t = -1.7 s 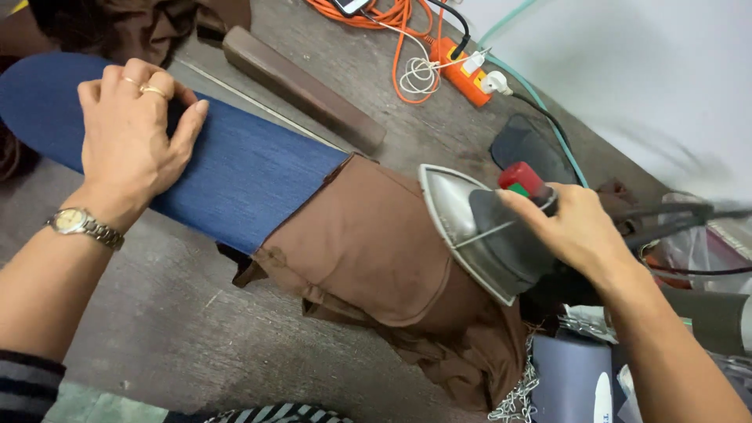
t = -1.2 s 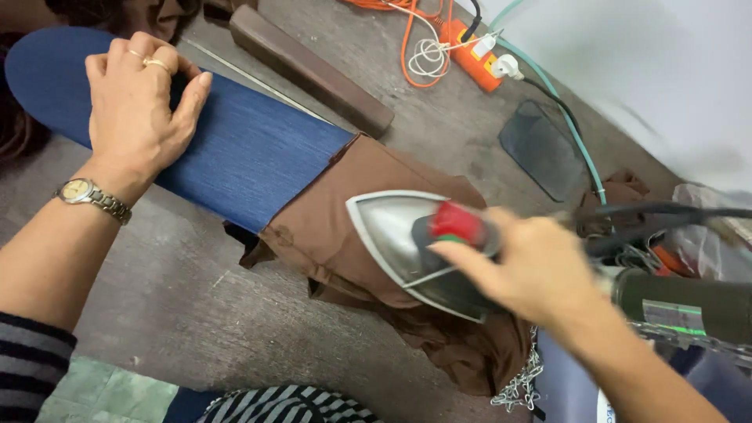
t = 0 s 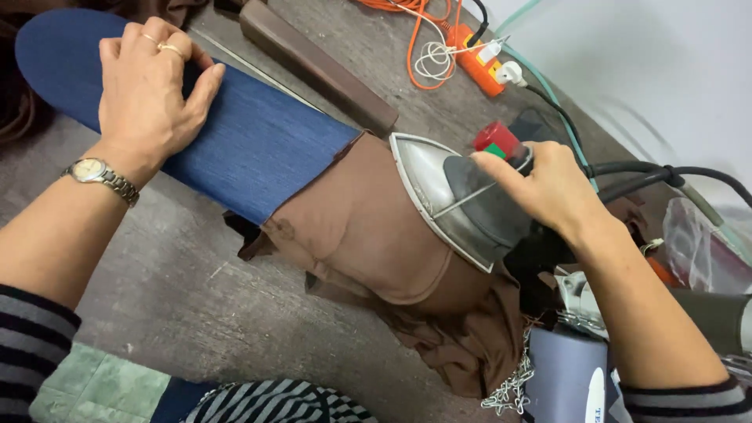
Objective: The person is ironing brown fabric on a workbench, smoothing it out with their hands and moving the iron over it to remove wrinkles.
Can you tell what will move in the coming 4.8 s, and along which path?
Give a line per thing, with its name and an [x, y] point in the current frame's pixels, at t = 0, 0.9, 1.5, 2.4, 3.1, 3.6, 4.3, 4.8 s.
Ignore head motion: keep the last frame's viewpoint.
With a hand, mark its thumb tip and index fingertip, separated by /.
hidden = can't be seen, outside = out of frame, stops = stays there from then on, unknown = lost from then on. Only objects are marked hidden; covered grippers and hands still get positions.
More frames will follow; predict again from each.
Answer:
steam iron with red knob: [479, 202] [402, 204] [549, 177] [539, 145] [542, 165] stops
brown velvet garment: [382, 247] [382, 247] [382, 247] [382, 247] [408, 241] [427, 255] [475, 323] outside
left hand: [222, 69]/[204, 69] [225, 69]/[206, 66] [217, 73]/[204, 72] [202, 60]/[189, 64] [305, 246]/[277, 259] [354, 209]/[362, 212] [461, 212]/[483, 216] outside/[261, 401]
right hand: [476, 159]/[528, 186] [380, 184]/[440, 189] [540, 136]/[576, 169] [500, 119]/[511, 105] [297, 306]/[314, 281] [405, 280]/[402, 269] [543, 378]/[554, 353] outside

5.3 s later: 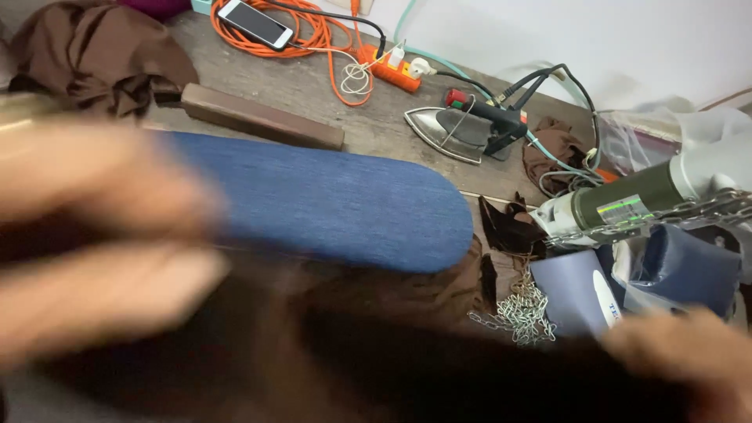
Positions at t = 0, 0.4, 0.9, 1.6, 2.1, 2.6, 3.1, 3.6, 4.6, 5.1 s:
brown velvet garment: [376, 347] [347, 272] [342, 271] [390, 298] [347, 279] [361, 277] [364, 287] [358, 281] [281, 276] [286, 322]
left hand: [134, 215]/[121, 224] [336, 175]/[333, 167] [342, 175]/[341, 170] [375, 241]/[368, 247] [345, 179]/[338, 151] [361, 262]/[387, 214] [366, 285]/[397, 241] [340, 245]/[355, 192] [194, 314]/[178, 303] [202, 332]/[218, 307]
right hand: outside/[607, 361] [454, 222]/[455, 221] [414, 227]/[418, 200] [511, 306]/[526, 288] [417, 213]/[426, 210] [419, 215]/[434, 217] [425, 208]/[435, 216] [429, 208]/[436, 221] [308, 304]/[303, 287] [485, 271]/[495, 272]

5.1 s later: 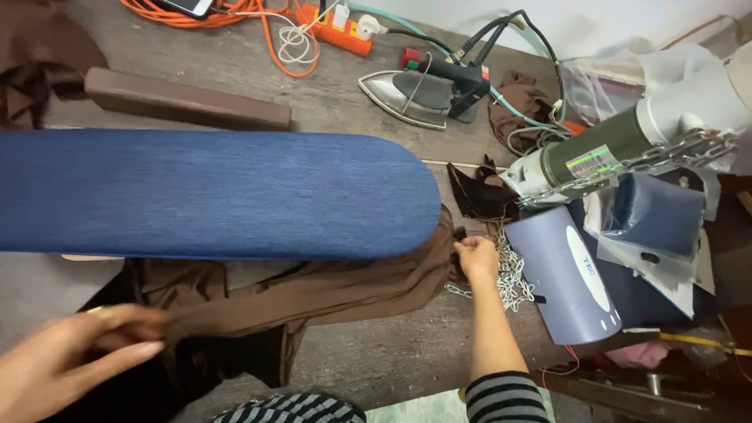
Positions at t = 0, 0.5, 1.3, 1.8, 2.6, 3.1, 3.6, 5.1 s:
brown velvet garment: [253, 323] [301, 313] [277, 266] [223, 256] [267, 342] [205, 263] [194, 253] [210, 267]
left hand: [149, 354]/[166, 322] [377, 284]/[389, 250] [246, 183]/[259, 210] outside/[24, 156] unknown
right hand: [457, 241]/[467, 241] [448, 238]/[439, 241] [357, 270]/[385, 248] [383, 215]/[396, 219] [595, 239]/[592, 249] [365, 170]/[376, 176] [424, 202]/[430, 208] [316, 235]/[313, 191]

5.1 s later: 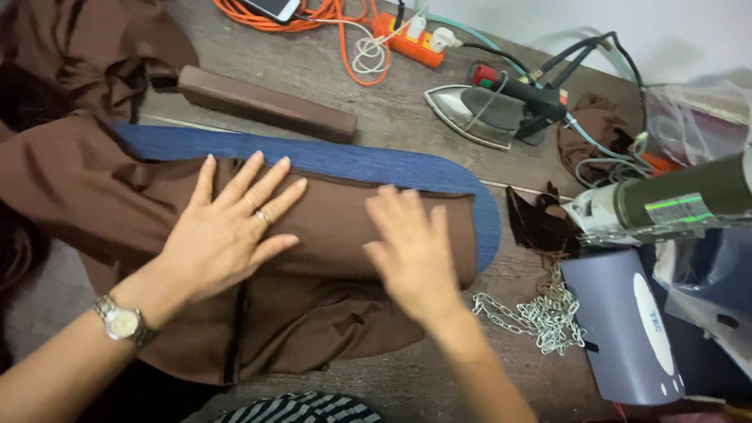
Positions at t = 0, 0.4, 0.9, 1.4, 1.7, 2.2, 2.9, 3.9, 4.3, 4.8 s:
brown velvet garment: [270, 264] [253, 276] [252, 281] [251, 290] [255, 258] [247, 255] [289, 258] [287, 252] stops
left hand: [295, 245]/[305, 187] [294, 232]/[297, 175] [292, 230]/[294, 175] [345, 235]/[333, 180] [389, 244]/[385, 191] [395, 214]/[392, 187] [447, 254]/[453, 228] [444, 262]/[457, 223] stops
right hand: [371, 246]/[373, 202] [441, 220]/[448, 185] [442, 216]/[450, 183] [439, 215]/[450, 182] [438, 211]/[449, 179] [459, 200]/[458, 180] [457, 208]/[457, 198] stops

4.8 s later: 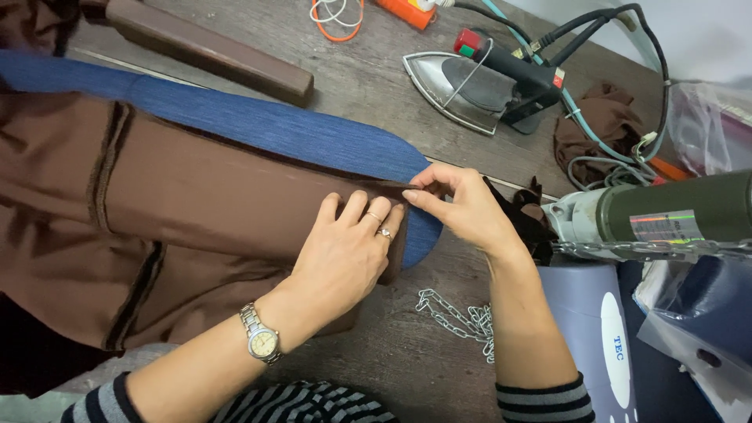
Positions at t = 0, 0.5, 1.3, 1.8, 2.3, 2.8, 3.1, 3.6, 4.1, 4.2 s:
brown velvet garment: [186, 221] [184, 221] [184, 220] [187, 220] [171, 205] [170, 209] [172, 204] [199, 241] [183, 236] [185, 236]
left hand: [381, 254]/[397, 211] [382, 252]/[397, 210] [385, 253]/[397, 210] [386, 249]/[395, 210] [356, 202]/[358, 195] [350, 194]/[354, 168] [388, 198]/[397, 184] [311, 156]/[311, 144] [306, 172]/[304, 159] [303, 174]/[303, 161]
right hand: [406, 195]/[405, 189] [411, 188]/[409, 188] [413, 194]/[413, 189] [412, 196]/[415, 191] [409, 211]/[411, 209] [412, 208]/[415, 209] stops

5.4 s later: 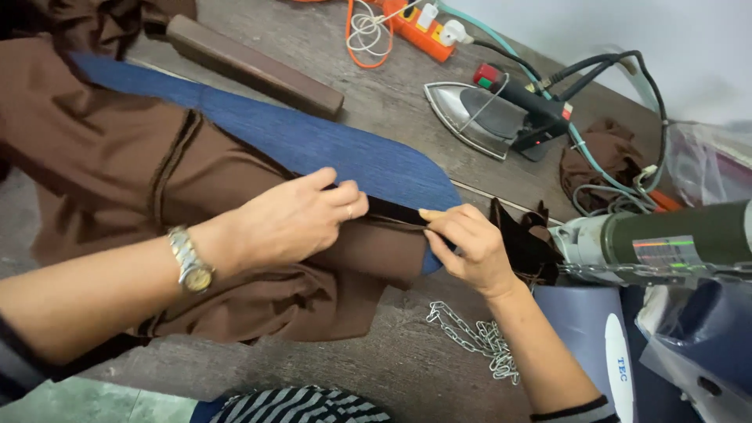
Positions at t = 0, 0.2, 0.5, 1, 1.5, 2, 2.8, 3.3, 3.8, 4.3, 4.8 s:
steam iron with red knob: [496, 114] [496, 114] [496, 114] [496, 114] [496, 114] [496, 114] [496, 114] [497, 103] [509, 147] [505, 224] [464, 210]
left hand: [331, 228]/[324, 220] [332, 231]/[322, 226] [350, 243]/[367, 205] [391, 282]/[402, 219] [395, 283]/[412, 216] [394, 279]/[412, 216] [387, 276]/[404, 215] [390, 263]/[409, 218] [394, 275]/[410, 217] [393, 266]/[405, 211] [347, 223]/[338, 190]
right hand: [421, 228]/[423, 229] [422, 232]/[425, 231] [424, 236]/[426, 232] [427, 236]/[425, 230] [434, 229]/[430, 227] [443, 219]/[435, 215] [504, 148]/[495, 147] [488, 76]/[501, 90] [509, 117]/[537, 137] [510, 221]/[528, 214] [463, 216]/[503, 202]

